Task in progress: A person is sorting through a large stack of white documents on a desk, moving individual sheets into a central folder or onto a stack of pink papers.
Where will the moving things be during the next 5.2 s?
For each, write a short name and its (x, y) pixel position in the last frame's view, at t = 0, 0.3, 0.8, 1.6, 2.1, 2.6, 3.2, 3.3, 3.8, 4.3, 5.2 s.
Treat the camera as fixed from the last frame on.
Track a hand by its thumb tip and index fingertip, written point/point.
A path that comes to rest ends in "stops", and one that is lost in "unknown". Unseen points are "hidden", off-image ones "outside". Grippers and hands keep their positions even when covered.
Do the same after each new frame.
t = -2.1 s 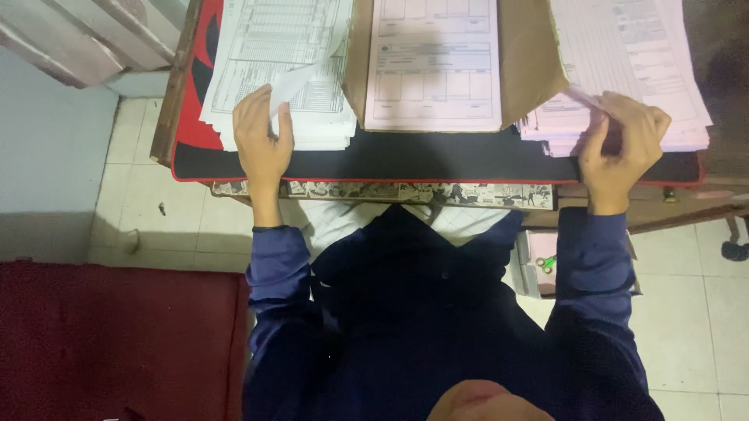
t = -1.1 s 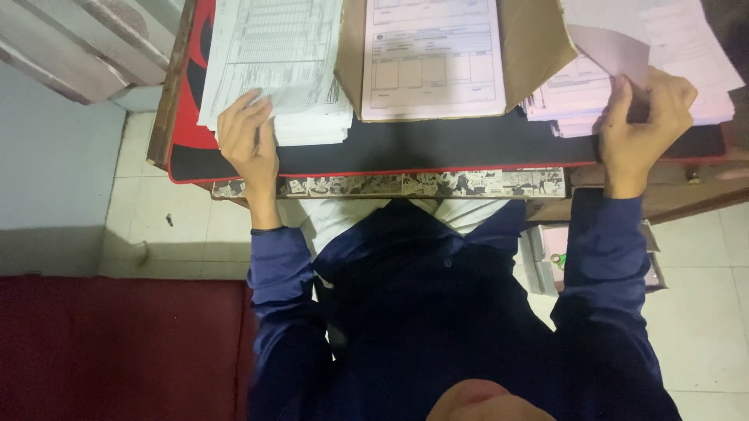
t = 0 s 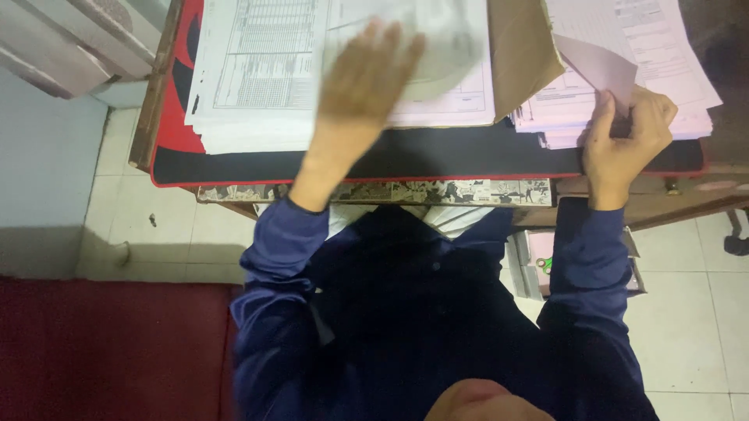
white printed form: (404, 49) (423, 35) (426, 45) (381, 32) hidden hidden hidden hidden hidden hidden hidden
white printed form: (263, 56) (263, 56) (263, 56) (263, 56) (263, 56) (263, 56) (263, 56) (263, 56) (263, 56) (263, 56) outside
pink printed form: (594, 44) (601, 32) (604, 37) (487, 47) (421, 55) (422, 61) (423, 51) stops
pink form with blue print: hidden hidden hidden (604, 37) (604, 37) (604, 37) (604, 37) (604, 37) (604, 37) (604, 37) outside
left hand: (376, 67)/(415, 40) (413, 89)/(439, 71) (443, 126)/(437, 84) (411, 96)/(411, 73) (336, 87)/(343, 76) (338, 86)/(345, 75) (338, 85)/(344, 73) (339, 86)/(343, 74) (357, 82)/(336, 66) (287, 114)/(279, 84) (267, 109)/(270, 110)
right hand: (611, 90)/(609, 105) (610, 90)/(617, 86) (630, 108)/(621, 80) (490, 79)/(476, 60) (410, 113)/(401, 86) (411, 135)/(419, 95) (423, 110)/(428, 80) (471, 104)/(475, 87) (501, 92)/(516, 61) (580, 111)/(587, 91) (626, 95)/(604, 85)

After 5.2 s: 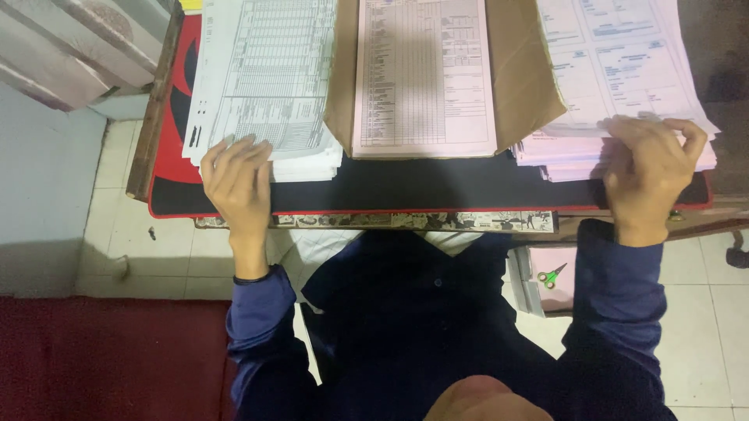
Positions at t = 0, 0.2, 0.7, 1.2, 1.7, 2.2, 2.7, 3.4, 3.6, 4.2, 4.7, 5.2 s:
white printed form: (272, 75) (269, 74) (267, 78) (269, 78) (269, 78) (270, 85) (274, 77) (375, 76) (414, 83) (424, 93) stops
pink form with blue print: (618, 66) (618, 65) (611, 65) (613, 69) (614, 83) (607, 89) (610, 90) (614, 92) (613, 93) (612, 98) (596, 108) (418, 93)
left hand: (267, 149)/(269, 150) (254, 152)/(263, 145) (260, 152)/(268, 153) (271, 149)/(272, 143) (264, 155)/(265, 121) (265, 152)/(265, 126) (260, 151)/(261, 122) (333, 99)/(363, 75) (379, 119)/(440, 90) (448, 180)/(439, 130) (434, 159)/(423, 127) (388, 161)/(385, 166)
right hand: (628, 134)/(606, 125) (633, 131)/(616, 141) (612, 134)/(614, 140) (617, 133)/(604, 118) (615, 134)/(610, 119) (617, 135)/(612, 126) (619, 133)/(613, 137) (621, 133)/(620, 150) (623, 134)/(614, 134) (624, 134)/(615, 125) (611, 128)/(603, 89) (438, 129)/(421, 107)

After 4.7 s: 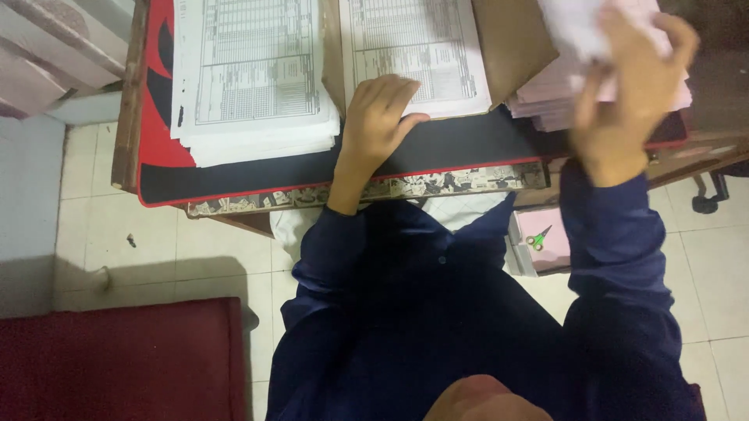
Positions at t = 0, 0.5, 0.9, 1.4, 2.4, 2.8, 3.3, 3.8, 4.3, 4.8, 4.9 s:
white printed form: (253, 61) (253, 61) (253, 61) (253, 61) (253, 61) (260, 48) (258, 55) (254, 59) stops
pink form with blue print: (597, 29) (415, 44) (409, 51) stops
pink printed form: hidden (601, 38) (601, 38) (601, 38) (601, 38) (612, 18) (606, 22) (604, 30) (600, 26) stops
left hand: (429, 117)/(417, 85) (392, 113)/(387, 121) (394, 100)/(392, 106) (434, 121)/(411, 95) (272, 134)/(270, 103) (257, 130)/(268, 120) (264, 127)/(265, 120) stops
right hand: (606, 56)/(599, 13) (435, 82)/(417, 60) (410, 102)/(405, 76) (556, 86)/(550, 65) (602, 94)/(573, 76) (611, 91)/(590, 64) (606, 75)/(597, 68) (617, 105)/(590, 87) (611, 82)/(595, 74) (616, 70)/(606, 72) (594, 76)/(589, 77)

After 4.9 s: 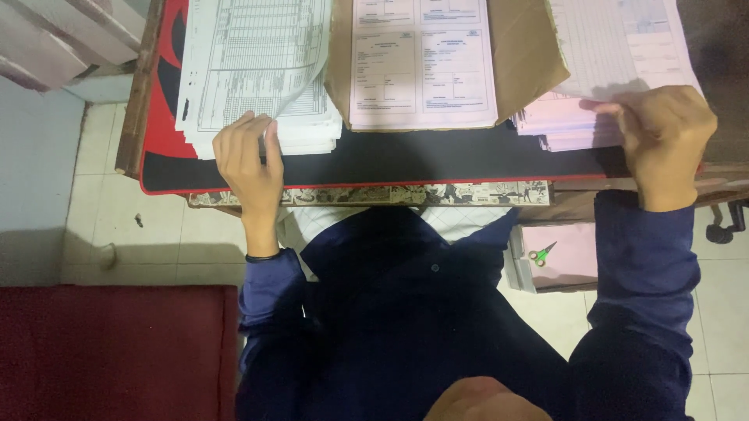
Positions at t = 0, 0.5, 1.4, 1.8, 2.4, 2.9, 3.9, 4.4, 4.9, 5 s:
white printed form: (260, 63) (262, 58) (265, 49) (425, 55) (428, 63) (423, 60) hidden hidden hidden hidden
pink printed form: (618, 47) (617, 48) (604, 51) (615, 52) (614, 46) (639, 38) (420, 65) (429, 62) stops
left hand: (270, 125)/(271, 121) (268, 120)/(270, 110) (246, 99)/(254, 49) (375, 67)/(441, 38) (414, 97)/(449, 82) (451, 127)/(439, 84) (390, 119)/(392, 110) (450, 132)/(427, 98) (346, 133)/(338, 116) (304, 135)/(296, 107)
right hand: (612, 99)/(607, 99) (605, 96)/(612, 94) (617, 97)/(605, 82) (622, 94)/(609, 84) (622, 89)/(610, 79) (663, 68)/(653, 58) (413, 123)/(410, 87) (562, 104)/(576, 73) (585, 128)/(581, 103) (610, 127)/(583, 106)

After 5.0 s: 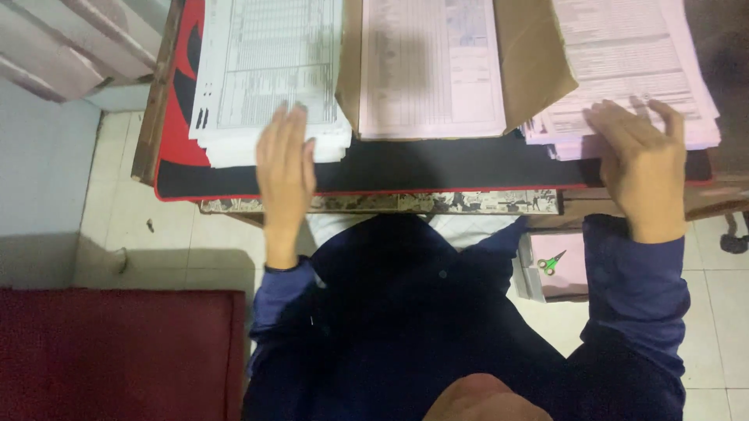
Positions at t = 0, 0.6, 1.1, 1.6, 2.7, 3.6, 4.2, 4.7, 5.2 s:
white printed form: (275, 64) (278, 64) (279, 62) (354, 57) (438, 68) (412, 63) hidden hidden hidden
pink printed form: (627, 61) (645, 59) (648, 62) (646, 68) (642, 58) (493, 71) (423, 78) (425, 75) (430, 64)
left hand: (314, 143)/(306, 115) (280, 127)/(282, 120) (257, 131)/(266, 98) (300, 94)/(316, 57) (433, 122)/(449, 92) (447, 130)/(447, 109) (347, 127)/(355, 118) (372, 128)/(325, 91) (369, 122)/(318, 100)
right hand: (616, 136)/(588, 115) (636, 114)/(623, 97) (630, 115)/(619, 91) (630, 109)/(618, 96) (630, 105)/(615, 95) (564, 113)/(532, 75) (406, 155)/(403, 115) (412, 152)/(411, 96) (526, 114)/(570, 81)

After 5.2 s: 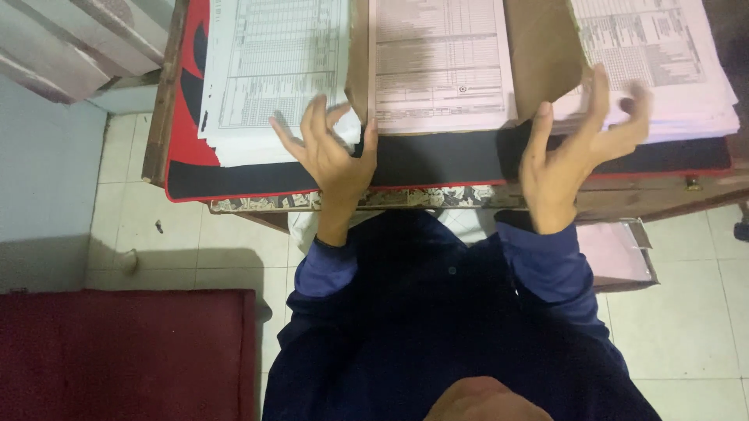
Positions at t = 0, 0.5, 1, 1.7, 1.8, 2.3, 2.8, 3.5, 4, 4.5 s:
white printed form: (279, 64) (279, 64) (274, 58) (273, 48) (267, 50) (422, 50) (438, 54) stops
pink printed form: (650, 53) (650, 53) (650, 53) (650, 53) (650, 53) (650, 53) (650, 53) (637, 44) (640, 41) (640, 49)
left hand: (377, 117)/(325, 97) (312, 124)/(302, 98) (273, 137)/(287, 128) (247, 125)/(241, 100) (251, 125)/(249, 96) (397, 76)/(432, 61) (430, 101)/(452, 91) (459, 127)/(440, 90) stops
right hand: (539, 103)/(584, 68) (591, 109)/(611, 77) (645, 135)/(617, 93) (640, 131)/(612, 84) (631, 127)/(614, 85) (609, 107)/(604, 82) (614, 140)/(609, 106) (668, 113)/(651, 101) (672, 107)/(673, 110) (690, 124)/(657, 113)

